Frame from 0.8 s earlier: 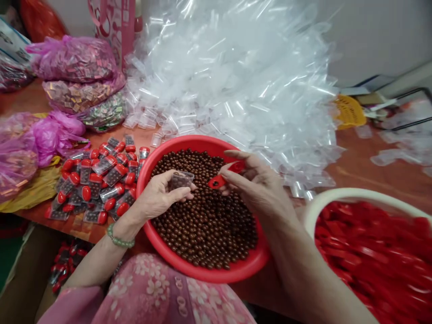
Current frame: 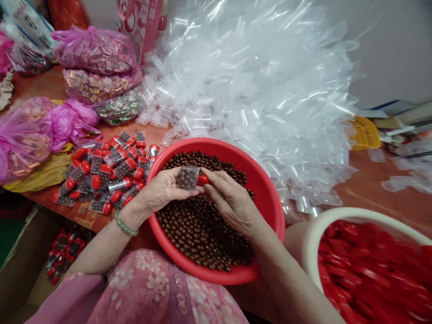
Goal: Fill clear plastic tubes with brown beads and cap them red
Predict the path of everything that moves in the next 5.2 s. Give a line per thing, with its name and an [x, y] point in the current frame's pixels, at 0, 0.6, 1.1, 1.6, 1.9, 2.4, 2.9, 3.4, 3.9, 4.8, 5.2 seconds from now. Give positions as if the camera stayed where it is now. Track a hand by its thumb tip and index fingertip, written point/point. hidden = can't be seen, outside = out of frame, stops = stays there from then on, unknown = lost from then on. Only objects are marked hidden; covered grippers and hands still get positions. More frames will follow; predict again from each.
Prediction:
clear plastic tube filled with brown beads: [188, 177] [193, 180] [193, 181] [188, 178] [188, 180] [190, 184] [191, 183] [188, 180] [187, 179] [190, 186] [189, 185]
red plastic cap: [203, 180] [223, 173] [216, 165] [199, 168] [195, 170] [194, 175] [193, 173] [190, 172] [191, 170] [194, 174] [191, 173]
left hand: [201, 197]/[202, 176] [197, 197]/[206, 179] [204, 189]/[204, 181] [204, 188]/[201, 183] [200, 189]/[200, 186] [196, 191]/[199, 187] [195, 192]/[195, 191] [197, 187]/[195, 189] [198, 186]/[192, 191] [206, 186]/[198, 200] [205, 183]/[195, 195]
right hand: [205, 187]/[196, 169] [222, 172]/[219, 166] [220, 165]/[217, 157] [203, 172]/[196, 162] [201, 174]/[191, 167] [200, 178]/[191, 172] [197, 178]/[192, 170] [193, 177]/[191, 172] [194, 174]/[195, 171] [183, 196]/[190, 169] [179, 196]/[186, 167]

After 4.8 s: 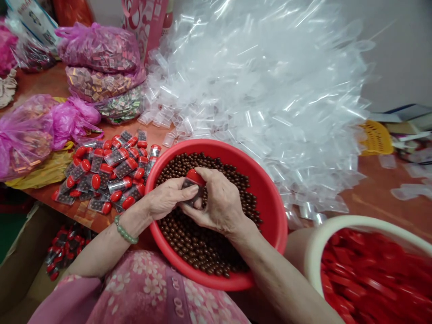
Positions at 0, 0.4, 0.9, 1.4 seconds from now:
red plastic cap: [195, 176] [192, 175] [189, 179] [186, 174]
left hand: [207, 189]/[198, 203] [206, 186]/[196, 198] [204, 191]/[195, 202] [182, 158]/[194, 188]
right hand: [183, 198]/[191, 171] [179, 198]/[187, 169] [178, 201]/[183, 174] [173, 198]/[182, 169]

